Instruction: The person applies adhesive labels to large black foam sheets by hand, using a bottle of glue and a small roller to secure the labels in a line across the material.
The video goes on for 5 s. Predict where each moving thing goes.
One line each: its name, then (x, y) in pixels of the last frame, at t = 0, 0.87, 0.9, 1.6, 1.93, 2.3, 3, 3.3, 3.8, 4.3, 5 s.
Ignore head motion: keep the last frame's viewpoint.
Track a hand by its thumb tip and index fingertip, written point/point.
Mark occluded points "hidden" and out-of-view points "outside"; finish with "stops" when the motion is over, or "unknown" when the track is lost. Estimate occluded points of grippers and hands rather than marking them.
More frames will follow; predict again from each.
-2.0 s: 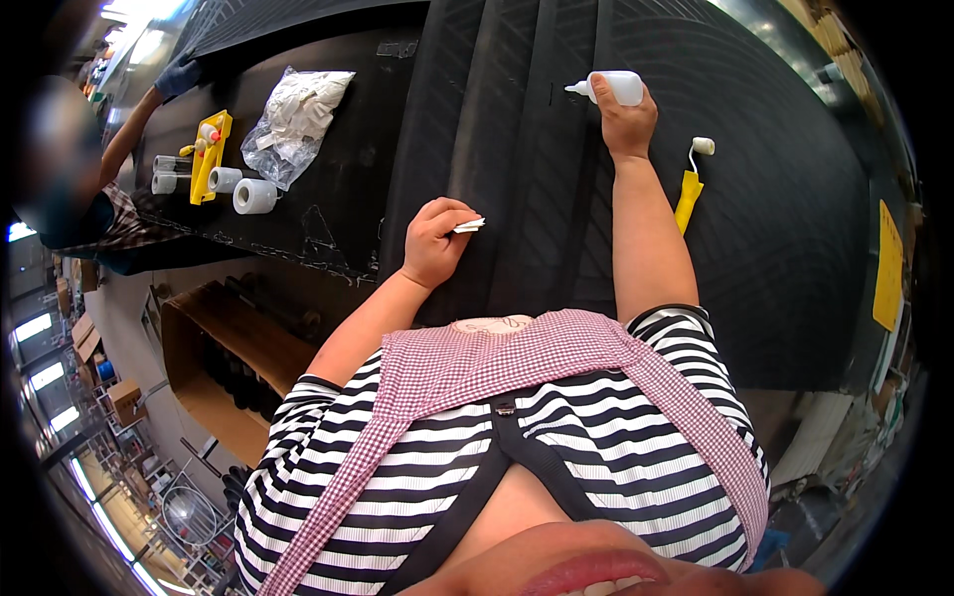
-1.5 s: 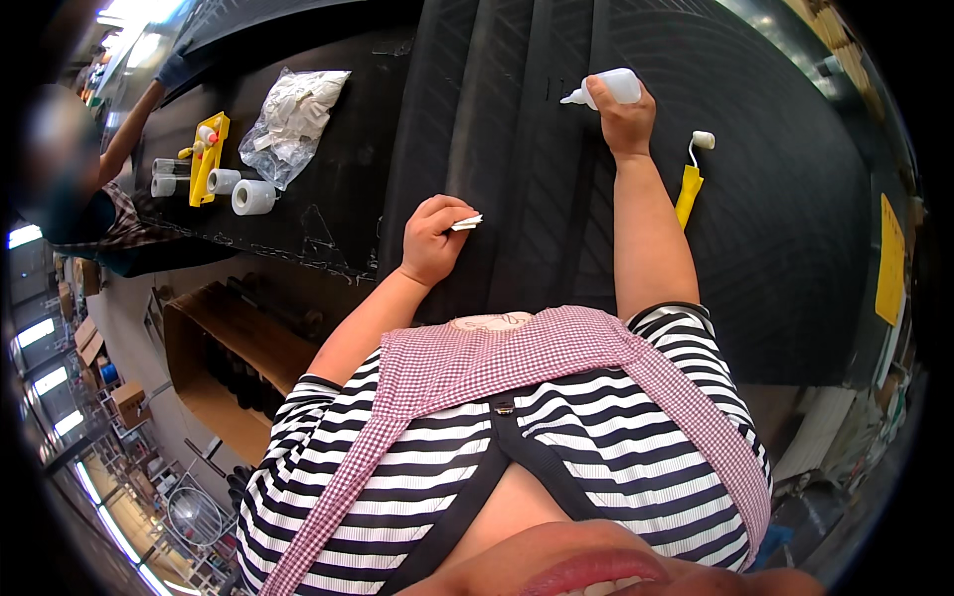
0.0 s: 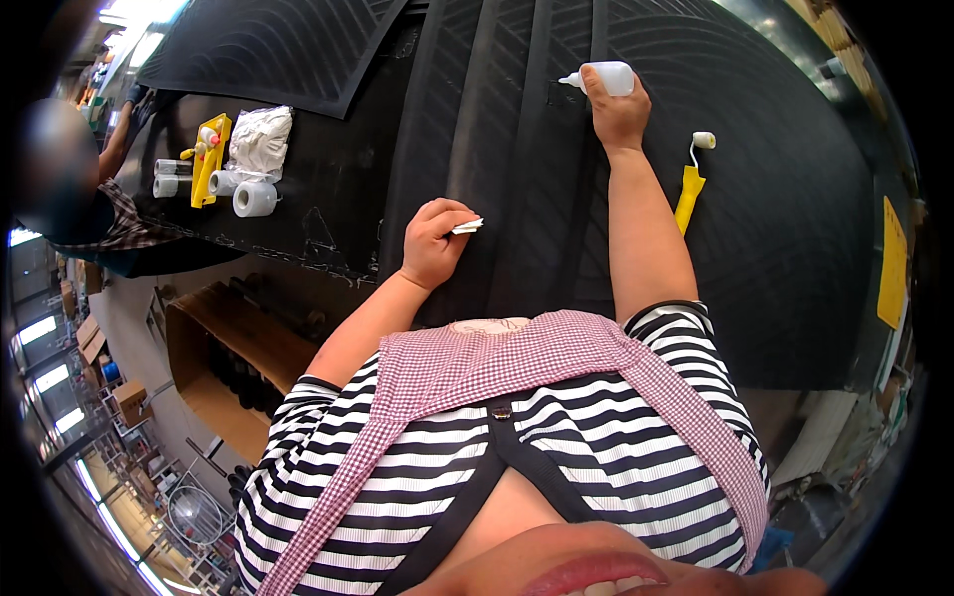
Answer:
translucent white glue bottle: (602, 79) (602, 84) (601, 85) (705, 113) (696, 89) (695, 113) stops
stack of white labels: (467, 226) (465, 226) (465, 226) (488, 214) (483, 197) (453, 175) (473, 189) (474, 184) (502, 181) (478, 197) (479, 202)
white printed label: hidden hidden hidden hidden hidden hidden (503, 193) (513, 183) (526, 194) (553, 115) (555, 92)
left hand: (470, 226)/(475, 220) (469, 225)/(474, 219) (469, 225)/(474, 219) (480, 217)/(486, 216) (487, 204)/(488, 198) (481, 191)/(476, 177) (506, 201)/(501, 197) (495, 184)/(503, 189) (519, 193)/(520, 196) (489, 196)/(491, 192) (488, 199)/(490, 191)
right hand: (585, 67)/(599, 70) (584, 73)/(595, 76) (584, 74)/(595, 76) (683, 99)/(656, 79) (709, 105)/(678, 67) (659, 107)/(625, 84) (517, 185)/(516, 179) (534, 190)/(526, 186) (544, 168)/(536, 153) (563, 101)/(566, 100) (558, 79)/(564, 80)

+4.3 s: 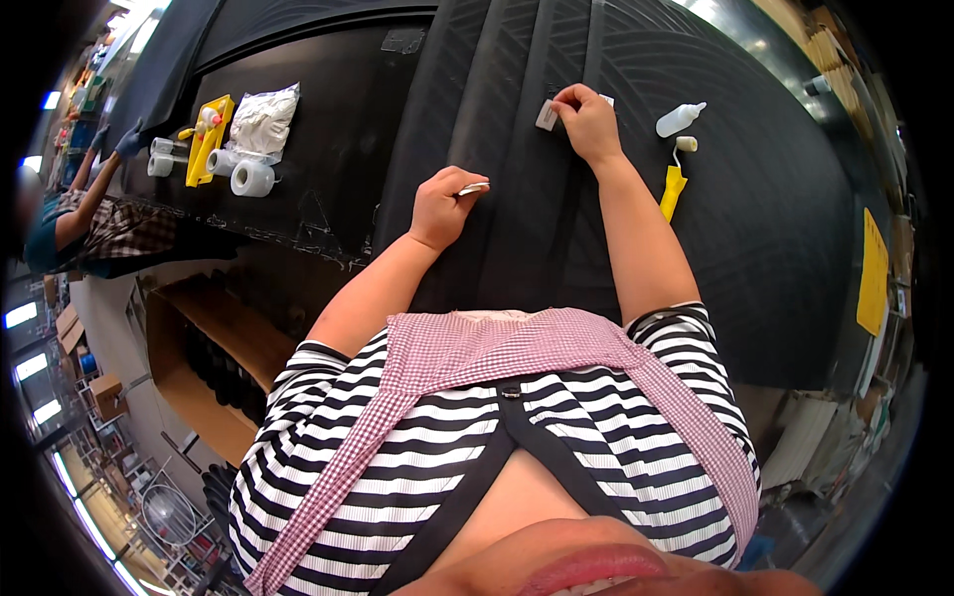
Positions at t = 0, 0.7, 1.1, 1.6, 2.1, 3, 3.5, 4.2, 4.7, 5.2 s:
small yellow-handled roller: (674, 180) (674, 180) (674, 180) (674, 180) (679, 209) (554, 133) (561, 116) stops
white printed label: (547, 115) (550, 95) stops
right hand: (557, 104)/(559, 102) (553, 83)/(558, 85) (553, 83)/(557, 81) (635, 167)/(649, 157) (673, 222)/(673, 209) (546, 141)/(559, 113) (555, 122)/(568, 93) (552, 142)/(558, 101) stops

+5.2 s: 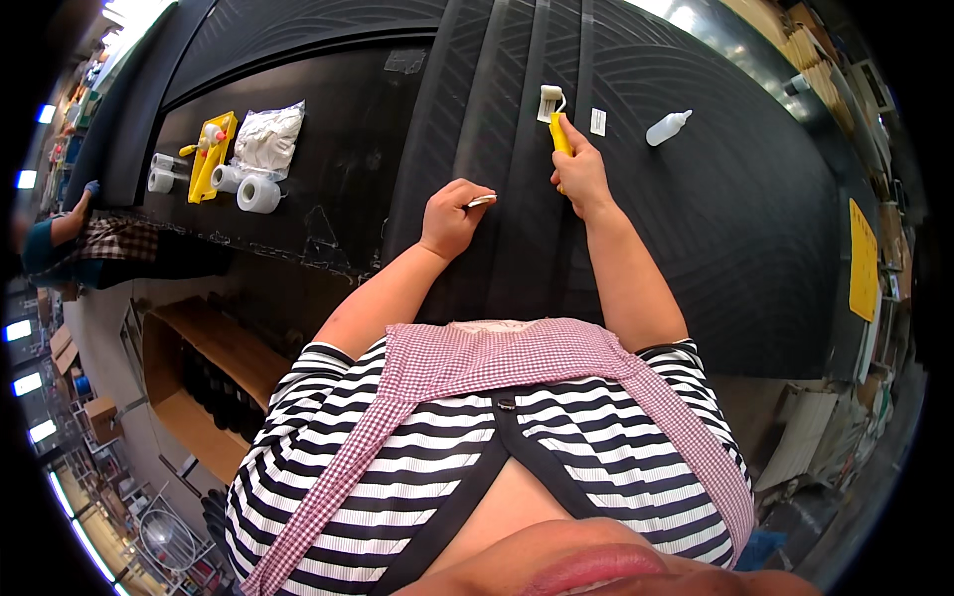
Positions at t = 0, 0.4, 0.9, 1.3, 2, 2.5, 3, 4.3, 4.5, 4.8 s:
small yellow-handled roller: (560, 136) (563, 139) (577, 122) (577, 140) (555, 141) (571, 143) (554, 171) (629, 219) (631, 197) (626, 181)
stack of white labels: (481, 200) (538, 145) (545, 137) (546, 137) (531, 165) (534, 166) (527, 164) (546, 154) (520, 135) (452, 224)
left hand: (491, 198)/(492, 195) (538, 151)/(539, 149) (544, 147)/(544, 141) (545, 145)/(544, 143) (532, 168)/(534, 162) (535, 169)/(535, 163) (531, 165)/(533, 162) (548, 160)/(547, 158) (533, 147)/(533, 147) (475, 227)/(477, 231)
right hand: (557, 155)/(560, 118) (560, 156)/(564, 121) (571, 145)/(576, 108) (571, 162)/(578, 127) (551, 157)/(557, 126) (568, 161)/(576, 126) (551, 196)/(556, 160) (623, 231)/(639, 206) (627, 205)/(641, 180) (618, 182)/(635, 162)

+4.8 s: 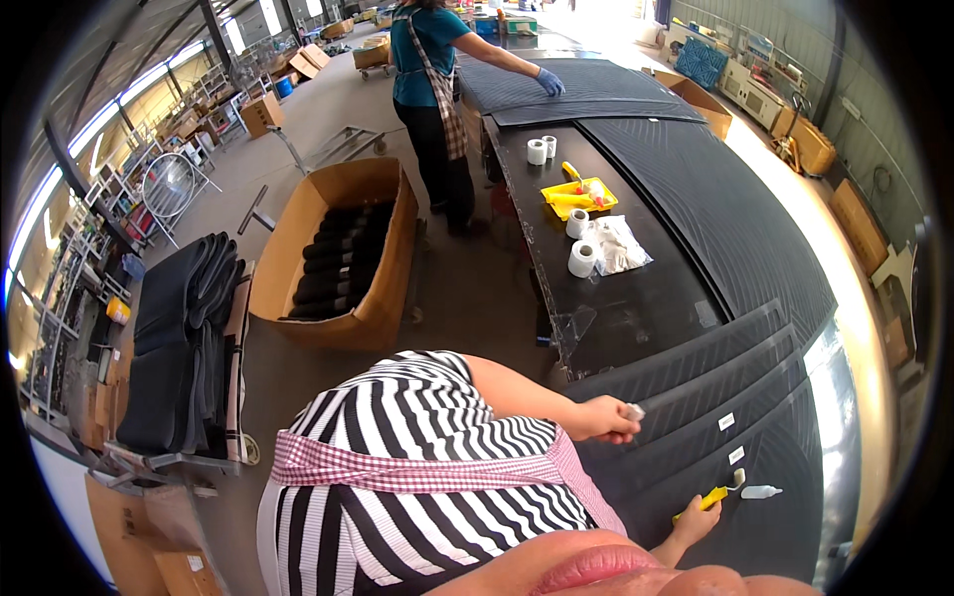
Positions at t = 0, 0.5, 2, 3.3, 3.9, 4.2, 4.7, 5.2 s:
translucent white glue bottle: (760, 492) (760, 492) (760, 492) (760, 492) (755, 512) (767, 477) (751, 434) (735, 414)
stack of white labels: (634, 413) (593, 400) (670, 434) (653, 410) (638, 415) stops
left hand: (640, 428)/(636, 431) (592, 409)/(594, 419) (668, 440)/(665, 450) (646, 410)/(639, 419) (636, 412)/(638, 415) stops
right hand: (701, 499)/(720, 499) (690, 527)/(704, 532) (673, 439)/(672, 423) (670, 421)/(674, 417) (749, 502)/(756, 515) (764, 481)/(761, 478) (762, 440)/(751, 433) (735, 403)/(732, 410)

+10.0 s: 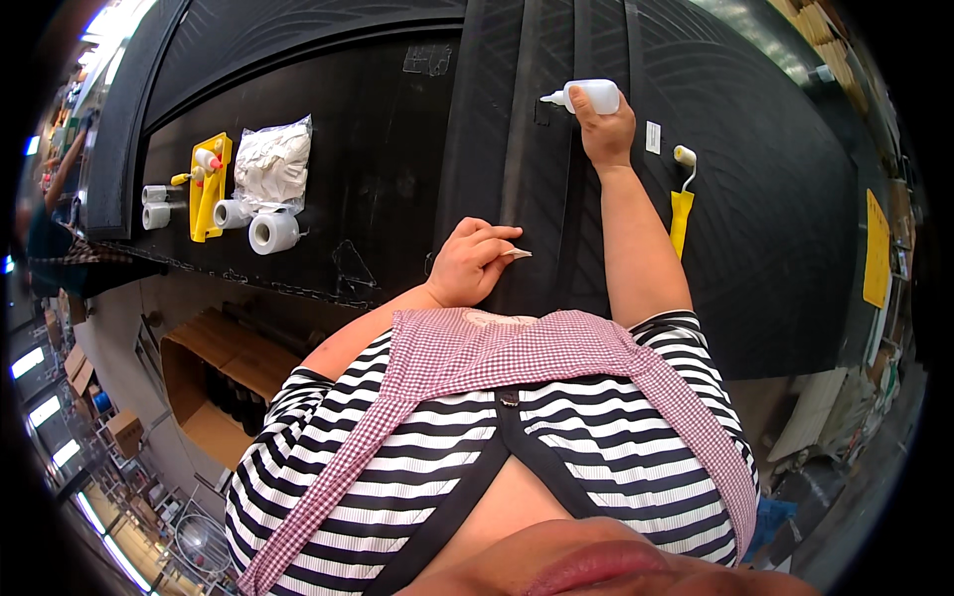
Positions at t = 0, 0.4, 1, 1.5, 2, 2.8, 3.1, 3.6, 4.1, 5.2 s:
translucent white glue bottle: (589, 97) (591, 100) (592, 107) (659, 103) (650, 89) (627, 60) stops
stack of white labels: (517, 253) (517, 253) (517, 253) (516, 252) (506, 218) (504, 166) (499, 160) (489, 156) (510, 155) (511, 187)
white printed label: hidden hidden hidden hidden hidden hidden (519, 172) (542, 150) (536, 153) (542, 114)
right hand: (575, 87)/(584, 88) (578, 91)/(584, 91) (578, 96)/(584, 98) (674, 95)/(647, 95) (630, 60)/(608, 43) (522, 165)/(525, 166) (523, 163)/(521, 159) (546, 149)/(549, 121) (538, 168)/(539, 169) (546, 105)/(551, 104)

